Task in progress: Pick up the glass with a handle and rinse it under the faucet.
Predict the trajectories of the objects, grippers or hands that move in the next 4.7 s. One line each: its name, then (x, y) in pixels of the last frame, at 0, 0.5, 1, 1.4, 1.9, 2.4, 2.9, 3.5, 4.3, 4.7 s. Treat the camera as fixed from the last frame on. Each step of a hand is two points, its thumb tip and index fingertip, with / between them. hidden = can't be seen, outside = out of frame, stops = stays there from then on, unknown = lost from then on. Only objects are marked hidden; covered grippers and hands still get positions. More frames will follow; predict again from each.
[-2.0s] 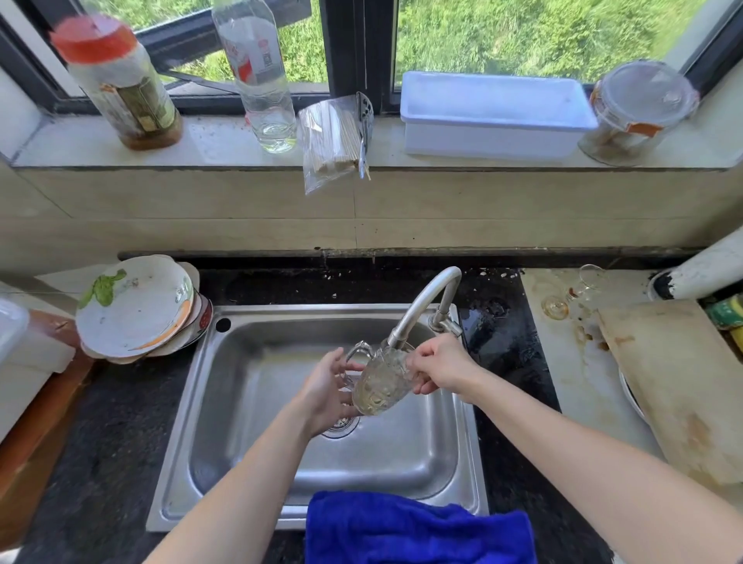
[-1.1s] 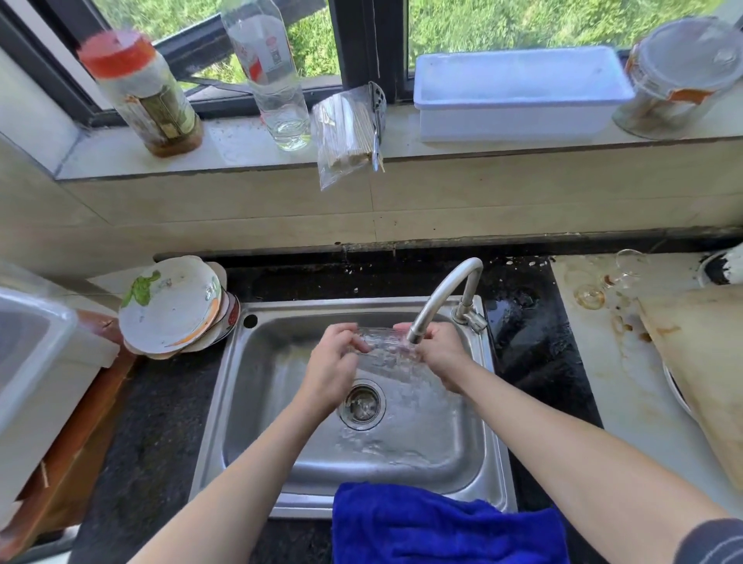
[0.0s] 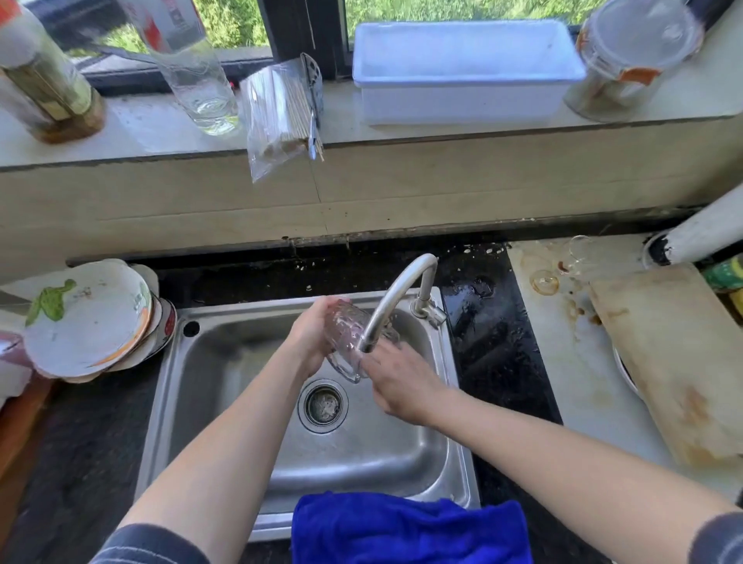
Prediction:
clear glass mug with handle: (352, 333) (343, 338) (341, 356) (332, 354) (332, 360) (331, 348) (327, 356) (328, 357) (322, 372) (311, 364)
left hand: (339, 302)/(352, 308) (325, 304)/(334, 317) (336, 329)/(345, 350) (323, 332)/(337, 333) (320, 339)/(337, 342) (314, 343)/(338, 345) (313, 330)/(335, 341) (308, 342)/(340, 350) (321, 351)/(329, 374) (296, 338)/(311, 349)
right hand: (384, 390)/(363, 363) (389, 388)/(352, 352) (369, 378)/(358, 363) (368, 392)/(352, 378) (370, 387)/(349, 376) (325, 376)/(337, 375) (367, 385)/(342, 374) (318, 387)/(329, 382) (343, 405)/(335, 391) (337, 403)/(327, 385)

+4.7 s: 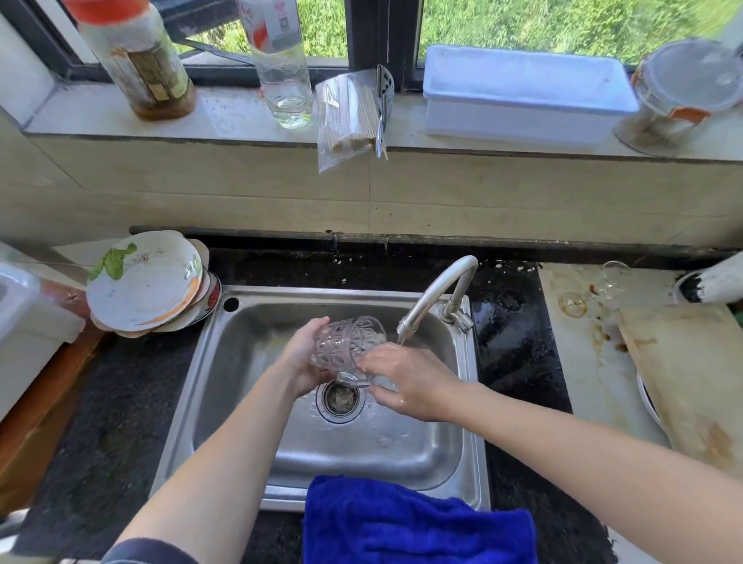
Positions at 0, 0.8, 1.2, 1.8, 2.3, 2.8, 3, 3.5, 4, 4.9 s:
clear glass mug with handle: (347, 345) (355, 340) (376, 348) (397, 354) (409, 368) (400, 352) (398, 352) (398, 352) (403, 349) (391, 357)
left hand: (333, 321)/(346, 333) (336, 337)/(356, 345) (362, 308)/(378, 322) (368, 370)/(377, 359) (385, 329)/(390, 351) (378, 339)/(380, 351) (370, 338)/(374, 349) (365, 344)/(370, 352) (388, 357)/(385, 342) (375, 355)/(367, 371)
right hand: (370, 382)/(361, 366) (386, 352)/(390, 348) (399, 349)/(403, 368) (412, 333)/(408, 347) (398, 332)/(411, 338) (389, 331)/(400, 322) (390, 322)/(402, 315) (403, 311)/(394, 315) (399, 310)/(399, 315) (387, 321)/(392, 319)

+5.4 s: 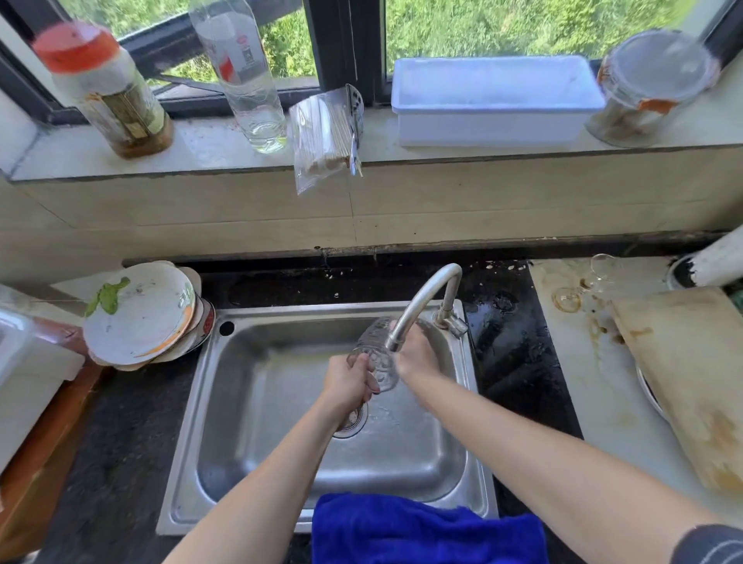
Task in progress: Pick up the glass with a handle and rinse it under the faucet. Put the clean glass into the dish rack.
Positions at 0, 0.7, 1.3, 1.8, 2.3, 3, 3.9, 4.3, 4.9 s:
clear glass mug with handle: (376, 352) (359, 341) (357, 347) (360, 359) (378, 359) (407, 359) (386, 369) (430, 367) outside
left hand: (362, 356)/(372, 371) (346, 359)/(355, 368) (368, 366)/(375, 374) (350, 380)/(355, 386) (356, 354)/(362, 364) (374, 335)/(384, 355) (350, 396)/(354, 378) (396, 356)/(397, 368) outside
right hand: (395, 329)/(388, 334) (393, 346)/(386, 343) (381, 310)/(383, 331) (395, 349)/(382, 348) (385, 348)/(390, 349) (413, 334)/(416, 347) (402, 352)/(397, 367) (437, 365)/(457, 389) outside

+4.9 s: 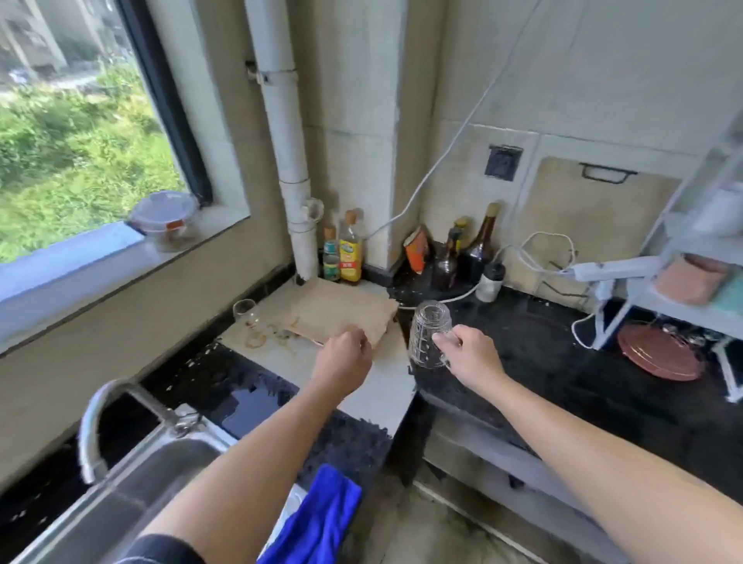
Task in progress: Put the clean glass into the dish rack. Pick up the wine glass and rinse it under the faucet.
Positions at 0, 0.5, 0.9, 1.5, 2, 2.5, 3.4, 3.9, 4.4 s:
clear glass mug with handle: (430, 335) outside outside outside outside outside hidden hidden hidden
left hand: (363, 339)/(361, 351) (684, 389)/(672, 398) outside outside outside outside (565, 372)/(554, 372) (367, 400)/(361, 406) (258, 430)/(253, 433)
right hand: (436, 334)/(457, 353) outside outside outside outside outside (610, 372)/(601, 364) (411, 354)/(403, 346) (289, 341)/(289, 330)

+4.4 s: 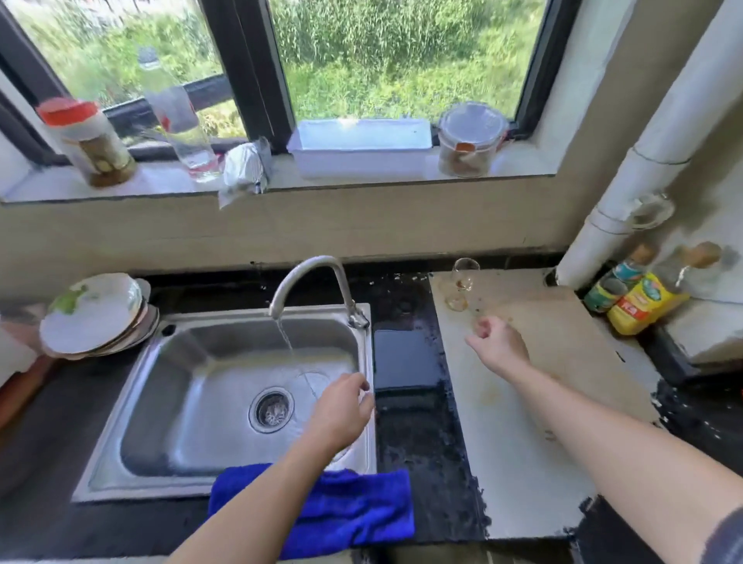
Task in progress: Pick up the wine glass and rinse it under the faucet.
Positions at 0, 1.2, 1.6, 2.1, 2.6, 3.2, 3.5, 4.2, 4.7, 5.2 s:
small stemmed wine glass: (462, 284) (334, 360) (291, 368) (285, 360) (285, 354) (282, 351) (266, 335) (298, 339) (292, 336) (285, 340)
left hand: (368, 389)/(366, 385) (296, 367)/(301, 375) (267, 386)/(268, 377) (260, 369)/(261, 374) (260, 362)/(262, 364) (244, 344)/(243, 352) (242, 314)/(237, 314) (290, 347)/(296, 338) (275, 326)/(282, 324) (263, 331)/(267, 327)
right hand: (465, 337)/(477, 325) (318, 344)/(335, 334) (264, 342)/(286, 339) (249, 351)/(270, 335) (255, 342)/(271, 328) (268, 339)/(281, 327) (267, 335)/(270, 336) (303, 335)/(297, 329) (281, 338)/(275, 323) (272, 340)/(275, 344)

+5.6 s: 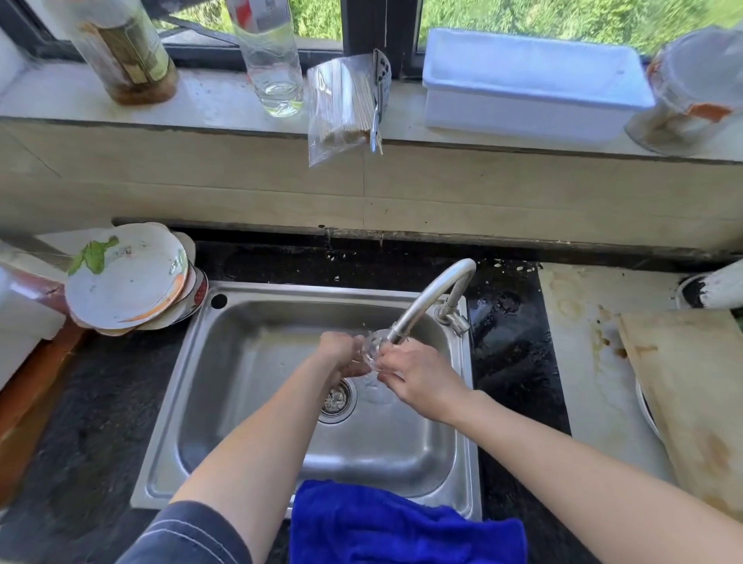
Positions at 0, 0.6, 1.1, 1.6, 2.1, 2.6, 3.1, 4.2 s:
small stemmed wine glass: (373, 350) (370, 350) (368, 353) (372, 343) (366, 376) (384, 360) (369, 354) (374, 339)
left hand: (362, 345)/(367, 344) (354, 337)/(355, 345) (355, 344)/(351, 356) (346, 341)/(351, 349) (350, 392)/(353, 396) (348, 365)/(348, 371) (337, 344)/(335, 355) (331, 366)/(333, 366)
right hand: (379, 375)/(377, 368) (376, 374)/(369, 363) (388, 383)/(374, 367) (362, 360)/(366, 365) (392, 392)/(382, 387) (379, 354)/(383, 346) (375, 327)/(378, 351) (410, 299)/(384, 306)

